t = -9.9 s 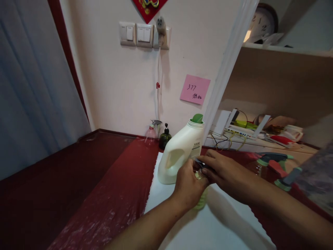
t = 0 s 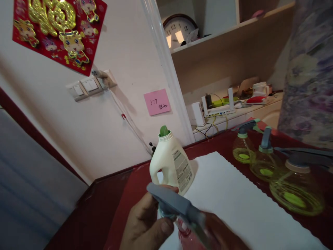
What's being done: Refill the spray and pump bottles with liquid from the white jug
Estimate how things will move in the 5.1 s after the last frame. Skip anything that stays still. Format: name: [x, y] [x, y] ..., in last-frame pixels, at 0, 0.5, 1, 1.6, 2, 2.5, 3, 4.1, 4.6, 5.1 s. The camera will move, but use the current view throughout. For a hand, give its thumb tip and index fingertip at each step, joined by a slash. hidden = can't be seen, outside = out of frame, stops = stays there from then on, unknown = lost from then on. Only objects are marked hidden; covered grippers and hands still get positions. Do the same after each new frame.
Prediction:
white jug with green spout: [171, 163] [171, 163] [171, 163] [171, 163] [171, 163] [172, 164] [148, 186] [154, 196] [155, 195] [156, 194]
pink bottle: hidden hidden [211, 206] [210, 205] [211, 206] [208, 202] [213, 195] [211, 197] stops
gray spray head with pale green trigger: [176, 207] [80, 194] [117, 217] [134, 227] [134, 233] stops
left hand: [171, 214]/[173, 194] [99, 188]/[115, 178] unknown

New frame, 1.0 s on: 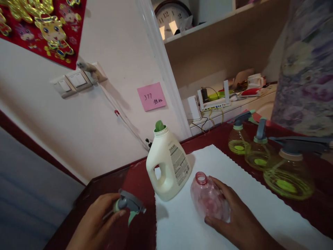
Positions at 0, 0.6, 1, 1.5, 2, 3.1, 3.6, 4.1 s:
white jug with green spout: [168, 162] [168, 162] [168, 162] [168, 159] [144, 184] [150, 193] [151, 192] [152, 191]
pink bottle: [208, 198] [207, 197] [208, 198] [205, 195] [210, 187] [208, 189] stops
gray spray head with pale green trigger: [112, 217] [132, 224] [133, 230] stops
right hand: [212, 215]/[210, 179] [212, 212]/[209, 179] [210, 212]/[209, 179] [211, 214]/[208, 177] [213, 203]/[212, 171] [212, 205]/[209, 171] stops

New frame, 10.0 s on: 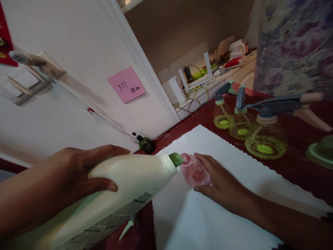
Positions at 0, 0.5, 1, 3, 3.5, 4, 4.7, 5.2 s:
white jug with green spout: [109, 198] [108, 200] [107, 200] hidden hidden hidden [125, 178] [151, 154]

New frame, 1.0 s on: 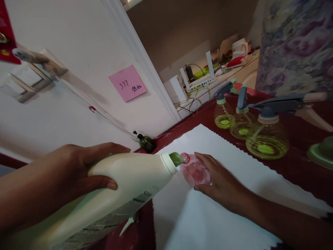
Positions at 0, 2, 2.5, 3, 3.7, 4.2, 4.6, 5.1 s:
white jug with green spout: [108, 197] hidden hidden hidden [119, 178] [148, 153] [153, 157] [154, 156]

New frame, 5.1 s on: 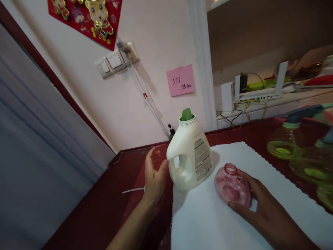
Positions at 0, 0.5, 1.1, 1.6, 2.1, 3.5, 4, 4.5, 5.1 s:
pink bottle: [232, 186] [233, 186] [232, 185] [229, 189] [228, 188] [232, 192] [232, 192] [232, 195] [228, 191]
gray spray head with pale green trigger: [143, 189] [152, 194] [138, 177] [129, 151] [220, 125] [229, 168] [234, 168] [236, 169] [224, 167]
left hand: [165, 158]/[156, 148] [146, 192]/[153, 183] [137, 179]/[137, 173] [147, 153]/[146, 142] [230, 126]/[216, 116] [228, 168]/[225, 163] [231, 171]/[231, 166] [232, 173]/[231, 169] [239, 181]/[225, 164]
right hand: [232, 196]/[236, 171] [231, 197]/[237, 172] [232, 197]/[235, 169] [231, 204]/[231, 172] [234, 205]/[228, 171] stops

